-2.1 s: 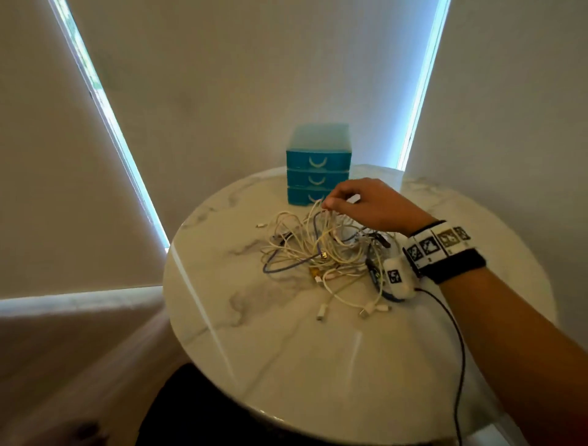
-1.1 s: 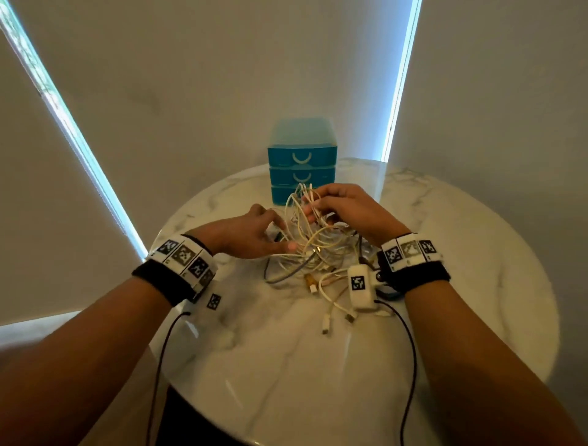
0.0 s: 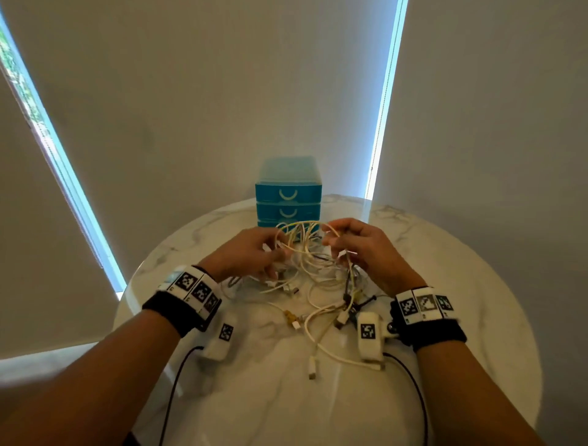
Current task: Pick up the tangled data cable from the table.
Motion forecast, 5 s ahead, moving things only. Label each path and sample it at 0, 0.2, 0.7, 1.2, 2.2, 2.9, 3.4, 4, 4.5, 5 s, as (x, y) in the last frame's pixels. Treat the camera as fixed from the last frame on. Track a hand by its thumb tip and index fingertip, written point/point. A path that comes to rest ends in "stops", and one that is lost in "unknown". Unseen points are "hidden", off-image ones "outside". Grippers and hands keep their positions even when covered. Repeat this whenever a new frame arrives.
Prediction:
tangled bundle of data cables: (308, 257) (301, 261) (308, 262) (300, 266) (296, 271) (301, 259) (296, 264) (300, 272) (312, 261) (304, 262)
cream USB cable: (308, 223) (306, 217) (323, 194) (318, 186) (310, 224) (307, 211) (297, 232) (310, 253) (382, 220) (352, 231)
left hand: (290, 252)/(291, 249) (286, 225)/(285, 225) (296, 221)/(301, 224) (275, 221)/(280, 216) (296, 225)/(296, 217) (285, 215)/(284, 212) (285, 210)/(283, 208) (312, 259)/(328, 238) (292, 220)/(300, 219) (272, 207)/(263, 192)
right hand: (331, 240)/(325, 231) (320, 239)/(315, 244) (343, 232)/(349, 204) (384, 204)/(383, 185) (292, 241)/(292, 255) (335, 208)/(348, 210) (314, 219)/(320, 214) (316, 219)/(312, 209) (371, 188)/(359, 178) (341, 198)/(332, 191)

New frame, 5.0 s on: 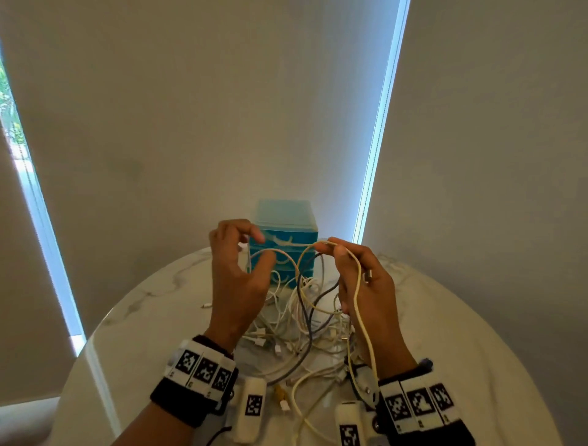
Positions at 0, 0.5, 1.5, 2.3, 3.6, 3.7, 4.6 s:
cream USB cable: (356, 290) (370, 285) (284, 272) (397, 287) (296, 271) (296, 271) (397, 242)
left hand: (269, 256)/(261, 241) (305, 263)/(306, 248) (311, 241)/(319, 226) (305, 288)/(305, 288) (281, 233)/(286, 239) (274, 230)/(278, 236) (307, 256)/(308, 255)
right hand: (345, 252)/(335, 244) (357, 249)/(348, 237) (331, 265)/(325, 255) (381, 229)/(378, 221) (305, 271)/(304, 281) (301, 275)/(300, 280) (340, 261)/(335, 255)

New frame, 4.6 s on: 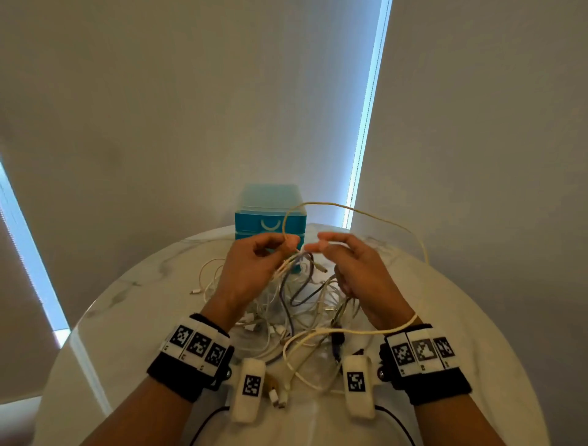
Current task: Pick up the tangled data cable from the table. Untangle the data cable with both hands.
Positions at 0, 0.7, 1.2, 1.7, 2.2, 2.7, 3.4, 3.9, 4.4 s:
tangled bundle of data cables: (289, 308) (269, 301) stops
cream USB cable: (386, 223) (285, 308) (282, 289) (326, 246) (303, 213) (289, 217) (275, 173) (275, 196) (236, 210)
left hand: (295, 239)/(296, 239) (256, 224)/(261, 215) (243, 226)/(248, 218) (302, 214)/(307, 207) (300, 204)/(305, 222) (278, 246)/(294, 236) (163, 188)/(177, 182) (112, 254)/(127, 249) (228, 178)/(235, 242)
right hand: (328, 243)/(323, 238) (304, 245)/(276, 281) (318, 284)/(319, 292) (363, 204)/(364, 200) (372, 185)/(375, 174) (377, 169)/(393, 159) (442, 157)/(467, 158) (418, 157)/(440, 152) (308, 171)/(321, 166)

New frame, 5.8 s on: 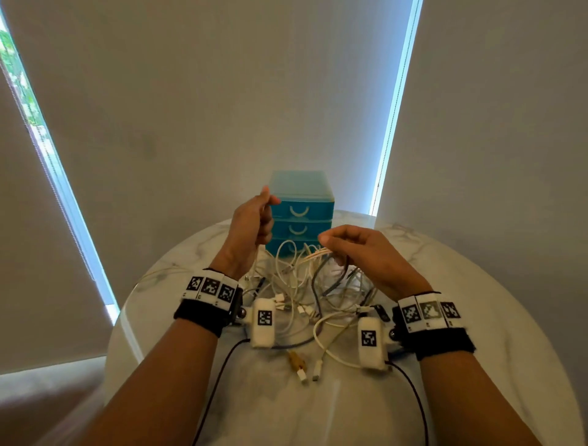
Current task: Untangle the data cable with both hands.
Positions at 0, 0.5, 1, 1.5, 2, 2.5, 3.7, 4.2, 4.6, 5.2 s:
tangled bundle of data cables: (305, 287) (305, 287) (281, 286) (297, 275) (316, 279) (306, 268) (310, 249) (309, 251) (303, 264) (301, 273)
left hand: (265, 191)/(276, 205) (237, 199)/(257, 213) (227, 200)/(248, 215) (282, 209)/(292, 223) (294, 237)/(300, 225) (285, 224)/(289, 223) (275, 224)/(279, 213) (296, 235)/(298, 222) (280, 217)/(283, 215) (285, 221)/(280, 211)
right hand: (325, 239)/(323, 239) (287, 218)/(287, 216) (280, 300)/(280, 292) (332, 197)/(333, 206) (377, 221)/(367, 216) (346, 230)/(344, 227) (335, 196)/(335, 197) (334, 191)/(335, 190) (332, 221)/(322, 222) (314, 231)/(312, 241)

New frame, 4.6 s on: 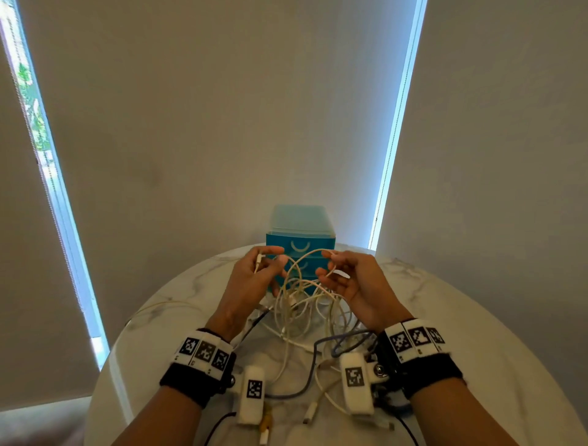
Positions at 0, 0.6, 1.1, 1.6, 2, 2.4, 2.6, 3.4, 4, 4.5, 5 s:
tangled bundle of data cables: (305, 303) (303, 314) (301, 311) (302, 312) (303, 315) (297, 311) (298, 312) (307, 312) (291, 313) (292, 314) (302, 306)
left hand: (283, 254)/(285, 252) (288, 258)/(283, 248) (280, 250)/(275, 254) (297, 264)/(298, 246) (308, 276)/(296, 265) (287, 255)/(278, 274) (291, 267)/(283, 283) (282, 288)/(275, 301) (276, 273)/(271, 290) (268, 278)/(267, 290) (266, 277)/(265, 291)
right hand: (334, 259)/(325, 259) (317, 269)/(315, 279) (324, 271)/(324, 269) (321, 263)/(327, 258) (336, 249)/(334, 249) (324, 258)/(316, 260) (329, 253)/(321, 256) (368, 255)/(351, 255) (292, 323)/(295, 324) (281, 313)/(283, 312) (313, 278)/(313, 280)

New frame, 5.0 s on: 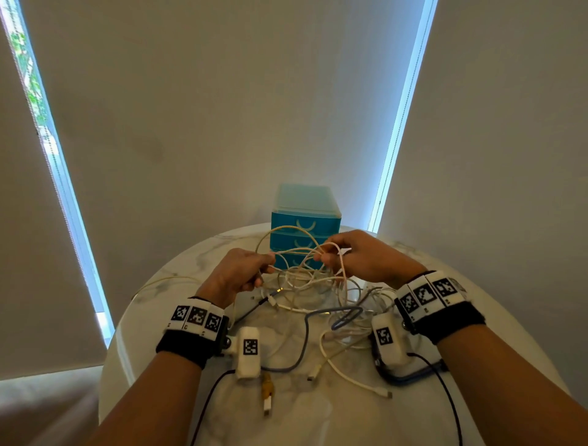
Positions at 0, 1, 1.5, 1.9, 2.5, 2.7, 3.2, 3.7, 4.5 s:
tangled bundle of data cables: (308, 283) (308, 291) (306, 289) (303, 292) (306, 278) (307, 280) (307, 282) (306, 278) (315, 294)
left hand: (272, 255)/(270, 268) (311, 252)/(294, 250) (285, 244)/(286, 250) (279, 251)/(288, 252) (269, 246)/(275, 250) (277, 261)/(289, 245) (295, 234)/(299, 234) (254, 208)/(270, 213) (270, 222)/(272, 246)
right hand: (319, 256)/(319, 258) (309, 262)/(311, 261) (302, 267)/(298, 261) (283, 281)/(285, 279) (374, 225)/(370, 223) (370, 232)/(362, 232) (333, 252)/(329, 235) (349, 247)/(347, 247) (366, 241)/(344, 257)

